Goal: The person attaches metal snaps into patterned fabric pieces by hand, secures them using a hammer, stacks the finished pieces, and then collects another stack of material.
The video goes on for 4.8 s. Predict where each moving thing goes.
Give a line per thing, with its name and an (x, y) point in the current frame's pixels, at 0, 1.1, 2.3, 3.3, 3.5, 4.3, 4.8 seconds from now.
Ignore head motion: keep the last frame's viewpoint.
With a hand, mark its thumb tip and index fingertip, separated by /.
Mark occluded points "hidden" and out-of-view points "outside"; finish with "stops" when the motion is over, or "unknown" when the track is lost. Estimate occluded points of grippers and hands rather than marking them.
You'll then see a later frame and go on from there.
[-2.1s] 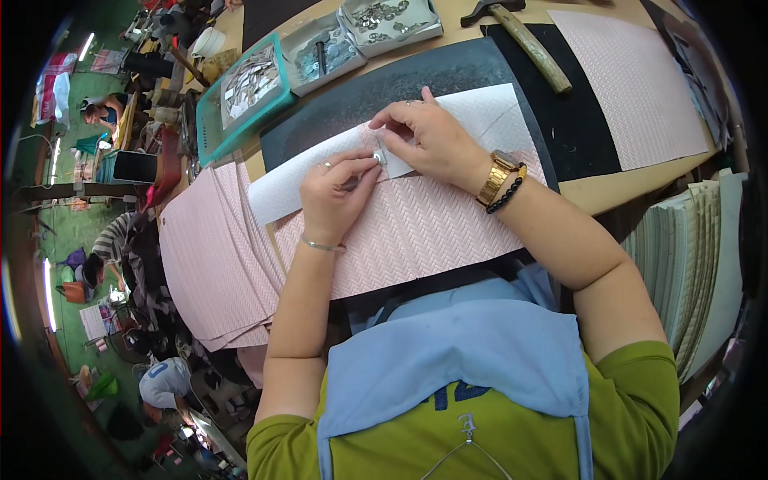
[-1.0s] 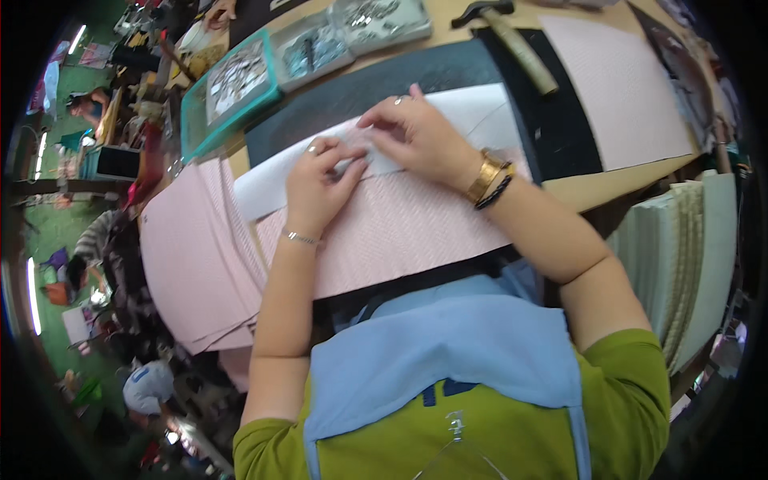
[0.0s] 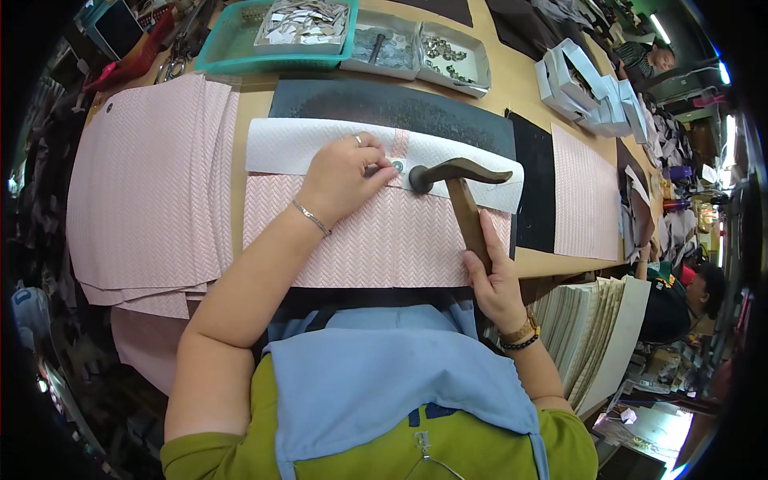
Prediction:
wooden-handled hammer: (462, 204) (461, 187) (440, 188) (540, 143) (537, 156) stops
pink woven-pattern sheet: (382, 208) (380, 210) (376, 211) (423, 212) (439, 223) (149, 172) (149, 172)
pink woven-pattern sheet: (586, 196) (586, 196) (586, 196) (586, 196) (586, 196) (579, 205) (417, 208)
left hand: (389, 172)/(385, 163) (386, 169)/(383, 163) (400, 185)/(372, 89) (396, 154)/(391, 147) (343, 60)/(345, 58) (157, 196)/(128, 153) (318, 163)/(301, 130)
right hand: (469, 256)/(483, 212) (465, 242)/(474, 194) (468, 231)/(460, 180) (534, 162)/(542, 144) (552, 180)/(561, 169) (587, 199)/(578, 187) (454, 218)/(454, 189)

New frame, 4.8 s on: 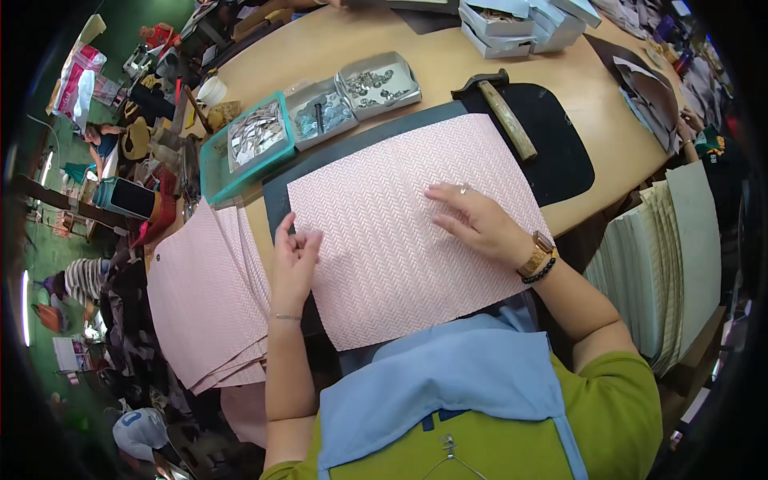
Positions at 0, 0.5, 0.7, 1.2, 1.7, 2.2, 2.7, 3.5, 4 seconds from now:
pink woven-pattern sheet: (414, 228) (405, 229) (387, 228) (381, 236) stops
round metal snap: hidden hidden hidden hidden (386, 79) (373, 110) (359, 151) (358, 165) (356, 165)
left hand: (314, 234)/(295, 215) (311, 223)/(280, 203) (284, 231)/(255, 211) (364, 99)/(360, 93) (382, 91)/(380, 82) (353, 149)/(343, 134) (342, 160)/(339, 153) (342, 157)/(342, 158) (344, 159)/(343, 159)
right hand: (436, 223)/(426, 197) (441, 224)/(435, 200) (421, 214)/(413, 190) (368, 146)/(368, 143) (381, 120)/(378, 112) (361, 153)/(354, 140) (364, 158)/(355, 146) (365, 168)/(361, 154) (361, 163)/(363, 148)

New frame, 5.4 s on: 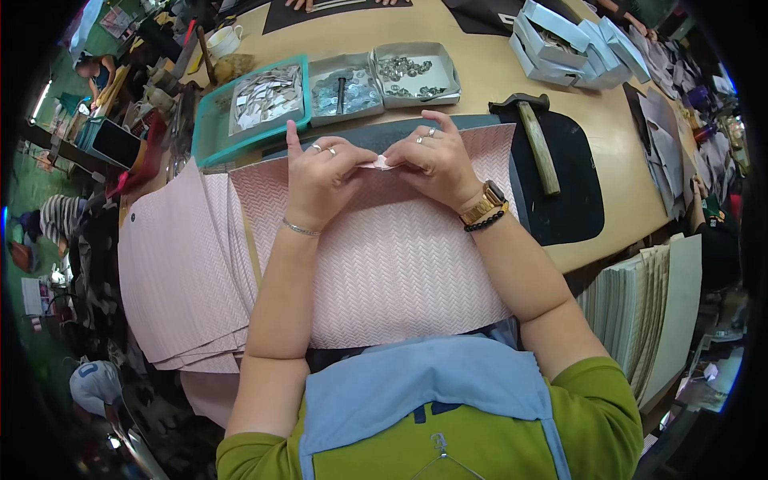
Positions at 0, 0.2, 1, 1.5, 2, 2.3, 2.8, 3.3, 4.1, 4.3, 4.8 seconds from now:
pink woven-pattern sheet: (384, 240) (384, 242) (391, 263) (384, 268) (382, 269) (387, 269) stops
left hand: (363, 169)/(370, 163) (364, 166)/(372, 162) (384, 258)/(383, 251) (285, 94)/(281, 93) (278, 77)/(274, 75) (377, 221)/(382, 215) (383, 229)/(382, 215) (386, 233)/(385, 216) (382, 228)/(379, 202) stops
right hand: (396, 165)/(395, 162) (395, 164)/(397, 161) (414, 255)/(407, 244) (410, 253)/(406, 244) (407, 254)/(405, 245) (410, 253)/(409, 244) (404, 232)/(401, 216) stops

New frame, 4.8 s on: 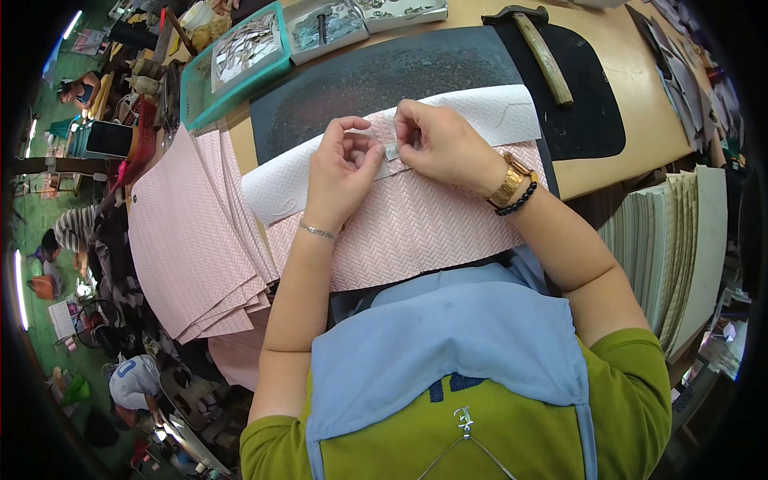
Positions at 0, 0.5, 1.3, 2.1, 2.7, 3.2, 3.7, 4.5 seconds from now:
wooden-handled hammer: (541, 54) (541, 54) (541, 54) (541, 54) (541, 54) (541, 54) (541, 54) (485, 151)
left hand: (381, 150)/(367, 127) (382, 154)/(372, 134) (350, 23)/(342, 20) (392, 165)/(389, 157) (389, 158)/(387, 147) (388, 159)/(384, 145) (381, 157)/(381, 146) (387, 154)/(384, 143)
right hand: (403, 147)/(404, 134) (401, 152)/(401, 144) (394, 148)/(404, 138) (400, 119)/(402, 118) (399, 125)/(403, 123) (399, 125)/(401, 124) (451, 73)/(457, 67) (511, 193)/(509, 136)

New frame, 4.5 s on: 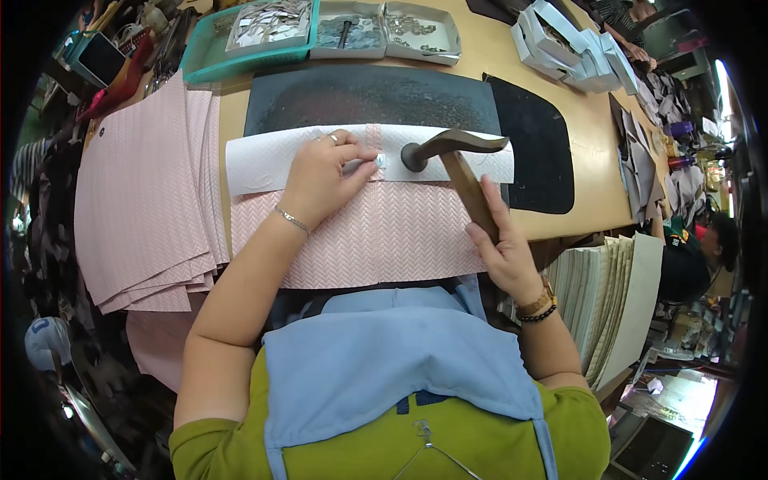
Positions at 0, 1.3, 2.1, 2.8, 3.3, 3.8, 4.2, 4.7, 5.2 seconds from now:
wooden-handled hammer: (464, 182) (437, 167) (443, 172) (553, 151) (556, 164) stops
pink woven-pattern sheet: (370, 204) (373, 203) (375, 201) (356, 174) (260, 179) (151, 185) (152, 194) stops
round metal snap: hidden hidden hidden (367, 99) (277, 51) (123, 127) (119, 145) (131, 128) (135, 116)
left hand: (370, 166)/(370, 154) (375, 170)/(362, 108) (383, 178)/(337, 88) (247, 132)/(244, 123) (101, 150)/(101, 125) (86, 226)/(79, 212) (92, 222)/(80, 215) (103, 312)/(116, 280) (97, 282)/(114, 254)
right hand: (474, 224)/(484, 177) (460, 211)/(443, 161) (457, 215)/(453, 167) (537, 176)/(547, 153) (464, 194)/(468, 168) (403, 215)/(404, 188) (384, 211)/(381, 187) (184, 196)/(200, 180) (141, 198)/(159, 196)

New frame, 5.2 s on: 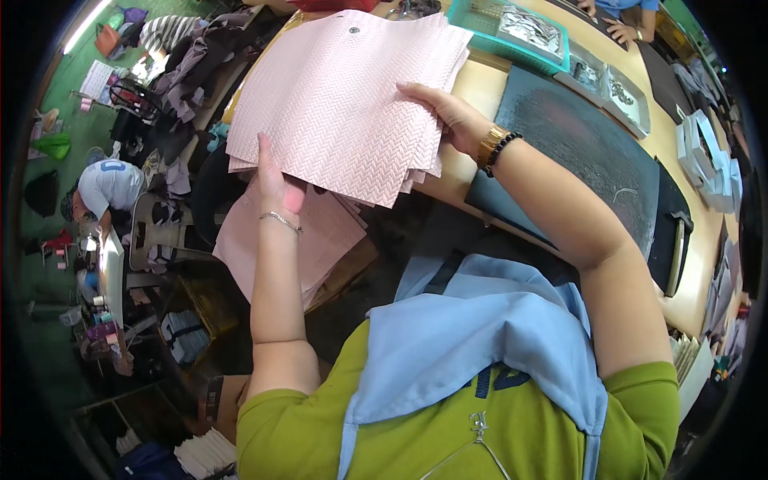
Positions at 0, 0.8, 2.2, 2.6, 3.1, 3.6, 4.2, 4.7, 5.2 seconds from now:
pink woven-pattern sheet: (336, 108) (332, 95) (208, 231) (260, 228) (267, 219) (270, 198) (286, 177) stops
stack of pink sheets: (342, 113) (340, 100) (203, 247) (269, 235) (275, 227) (289, 208) (300, 189) stops
round metal snap: (354, 30) (350, 29) hidden (239, 182) hidden hidden hidden hidden hidden
left hand: (259, 134)/(286, 125) (266, 125)/(288, 116) (179, 277)/(185, 250) (259, 278)/(264, 269) (284, 226)/(264, 234) (286, 192)/(250, 204) (283, 250)/(253, 253) (293, 247)/(262, 249) (298, 226)/(266, 227)
right hand: (394, 86)/(393, 101) (381, 94)/(383, 97) (163, 211)/(174, 180) (318, 205)/(308, 159) (598, 224)/(614, 195) (598, 244)/(620, 214) (596, 250)/(618, 217) unknown

